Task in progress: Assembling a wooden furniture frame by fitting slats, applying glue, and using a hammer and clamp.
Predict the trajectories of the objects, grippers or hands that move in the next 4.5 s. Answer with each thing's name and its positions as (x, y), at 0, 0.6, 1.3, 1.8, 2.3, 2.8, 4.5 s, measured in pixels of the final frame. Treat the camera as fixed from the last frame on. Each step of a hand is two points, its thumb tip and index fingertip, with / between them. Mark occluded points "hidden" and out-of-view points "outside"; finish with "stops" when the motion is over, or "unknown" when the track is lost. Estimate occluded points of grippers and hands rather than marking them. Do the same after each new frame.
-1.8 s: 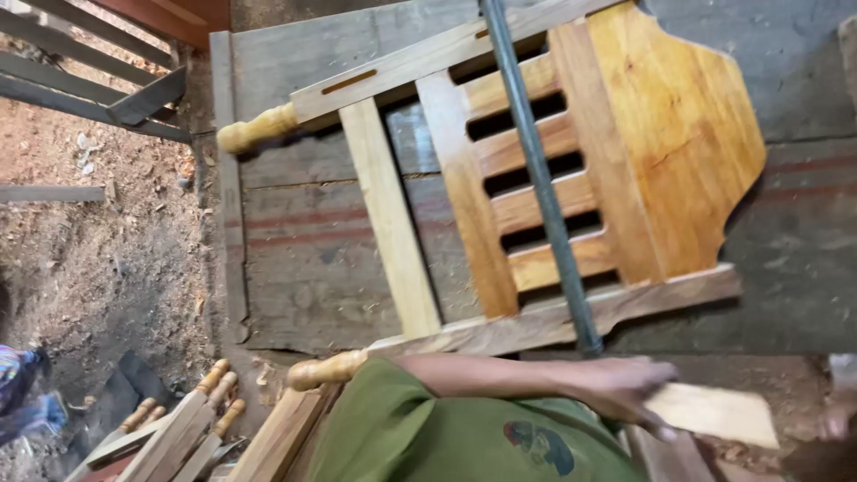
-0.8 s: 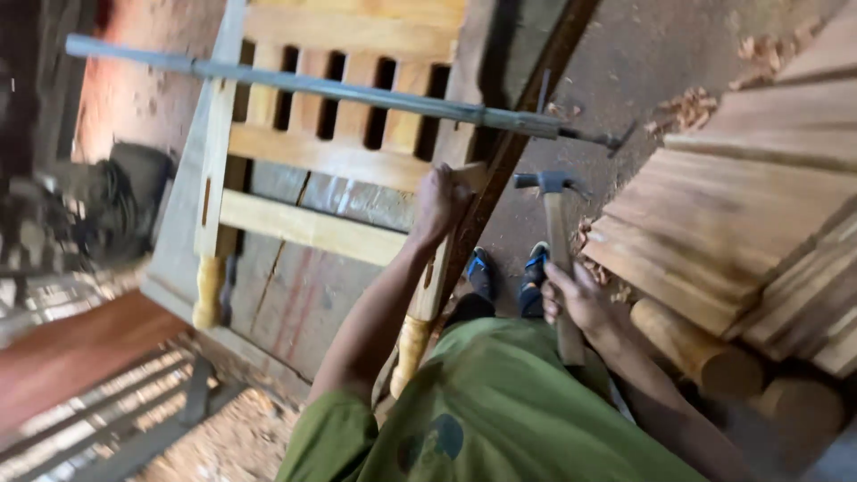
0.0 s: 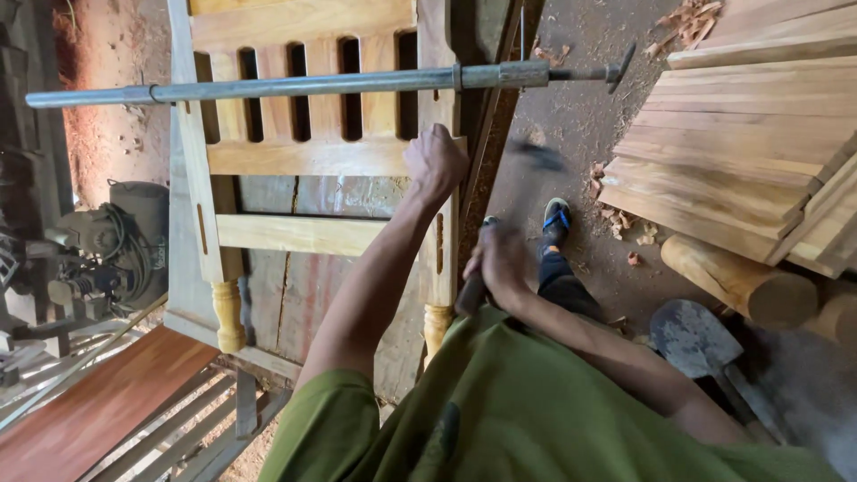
claw hammer: (506, 214) (526, 220) (515, 295) (542, 295) (520, 297) (603, 261) (143, 142)
small wooden block: (455, 149) (456, 154) (453, 248) (454, 242) (444, 235) (432, 274) (171, 213)
left hand: (455, 149)/(447, 156) (456, 154)/(451, 159) (455, 245)/(443, 247) (451, 236)/(445, 236) (454, 232)/(452, 238) (431, 269)/(420, 272) (176, 225)/(190, 221)
right hand: (489, 225)/(497, 225) (504, 236)/(506, 240) (499, 301)/(497, 311) (523, 306)/(525, 316) (502, 314)/(499, 324) (578, 266)/(589, 293) (113, 142)/(116, 156)

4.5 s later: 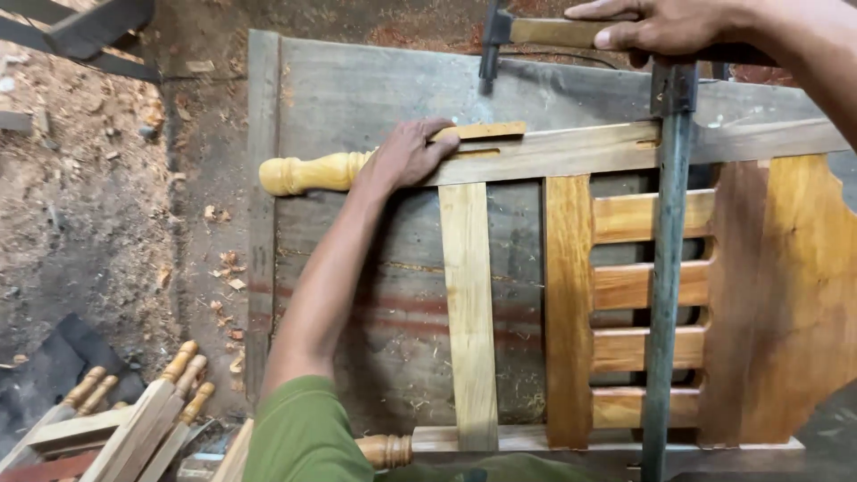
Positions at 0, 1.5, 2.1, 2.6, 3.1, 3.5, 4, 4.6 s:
claw hammer: (576, 33) hidden (569, 314) (554, 325) stops
small wooden block: (475, 131) (496, 139) (352, 282) (378, 314) (379, 330) stops
long metal pipe clamp: (664, 254) (664, 254) (664, 254) (664, 254) (635, 377) (618, 342) (625, 340) (629, 344)
left hand: (456, 137)/(455, 128) (473, 141)/(438, 149) (370, 310)/(345, 318) (442, 382)/(417, 367) outside outside outside outside

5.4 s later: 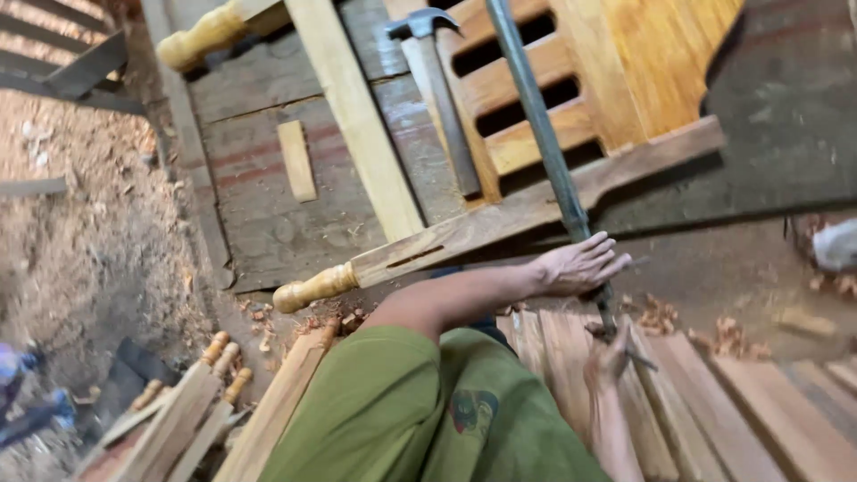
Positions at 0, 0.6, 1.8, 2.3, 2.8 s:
claw hammer: (445, 104) (467, 100) hidden hidden hidden
small wooden block: (296, 161) (309, 152) outside outside outside
long metal pipe clamp: (538, 120) outside stops
left hand: (599, 286)/(629, 262) (337, 180)/(301, 172) outside outside outside
right hand: (618, 327)/(612, 338) (452, 138)/(489, 101) unknown

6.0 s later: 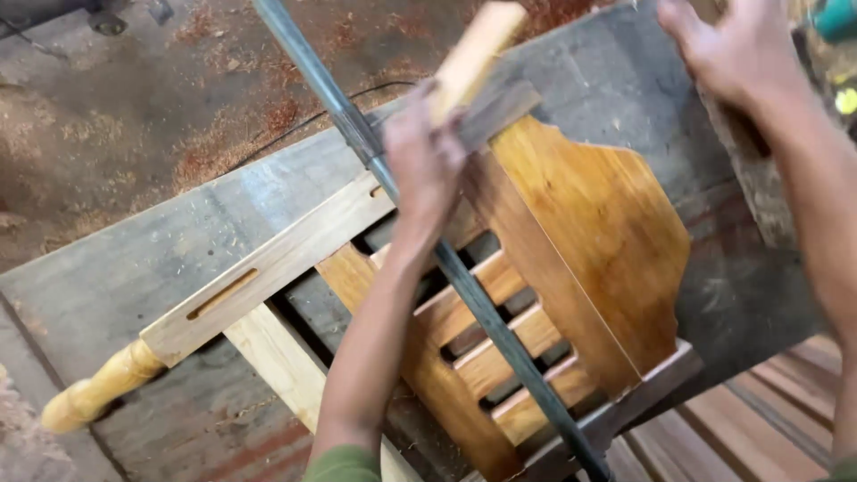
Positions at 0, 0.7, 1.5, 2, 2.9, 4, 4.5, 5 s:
claw hammer: hidden outside (784, 371) (772, 341) (794, 305) (797, 329) (734, 223) (722, 215)
small wooden block: (471, 60) (682, 384) (713, 357) stops
left hand: (449, 121)/(437, 99) (702, 439)/(666, 398) (664, 379)/(645, 327) (623, 372)/(619, 334) (643, 358)/(616, 320) (549, 232)/(528, 201) (521, 195)/(501, 166) (524, 194)/(503, 165)

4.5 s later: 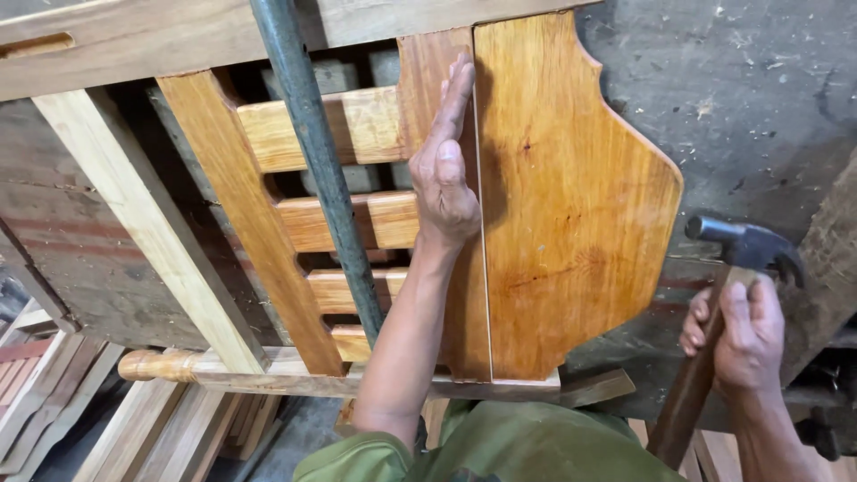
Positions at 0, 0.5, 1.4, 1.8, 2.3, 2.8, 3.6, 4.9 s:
claw hammer: (716, 321) (714, 303) (731, 288) (734, 279) (702, 305) (668, 358) (648, 370) (648, 370)
long metal pipe clamp: (321, 167) (321, 167) (321, 167) (321, 167) (321, 167) (321, 167) (389, 331) (423, 239)
left hand: (445, 148)/(464, 76) (450, 148)/(467, 76) (456, 146)/(467, 71) (452, 145)/(465, 72) (461, 156)/(464, 91) (327, 454)/(323, 435) (428, 460)/(432, 448) (409, 464)/(406, 440)
right hand: (727, 284)/(730, 297) (710, 259)/(719, 270) (718, 239)/(735, 255) (744, 231)/(754, 247) (679, 283)/(705, 288) (654, 373)/(683, 363) outside (439, 445)/(442, 436)

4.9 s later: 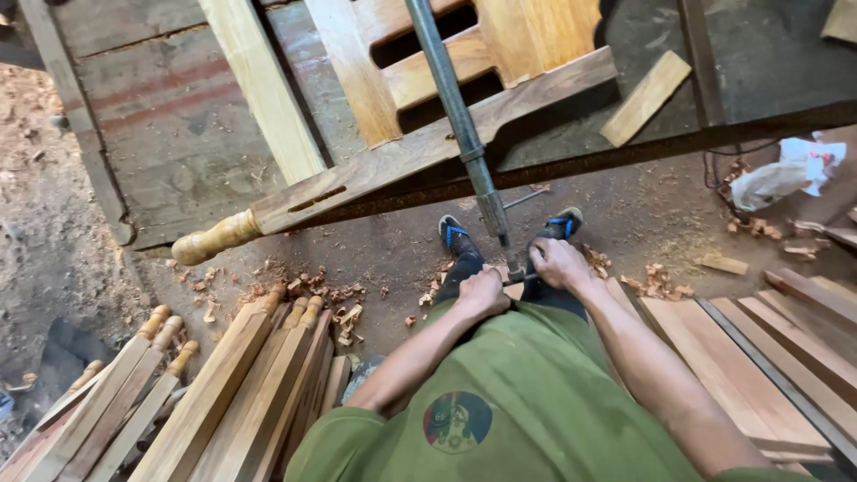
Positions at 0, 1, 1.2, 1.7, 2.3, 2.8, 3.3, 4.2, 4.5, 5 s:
claw hammer: (699, 60) (693, 23) (685, 27) (693, 31) (700, 30) (692, 25) outside outside outside (739, 47)
long metal pipe clamp: (453, 100) (373, 61) stops
left hand: (508, 299)/(495, 290) (581, 3)/outside outside outside outside outside outside outside outside (610, 159)/(602, 154)
right hand: (532, 252)/(533, 258) (685, 22)/outside (678, 5)/outside outside (679, 2)/outside outside outside outside outside (731, 24)/(737, 6)

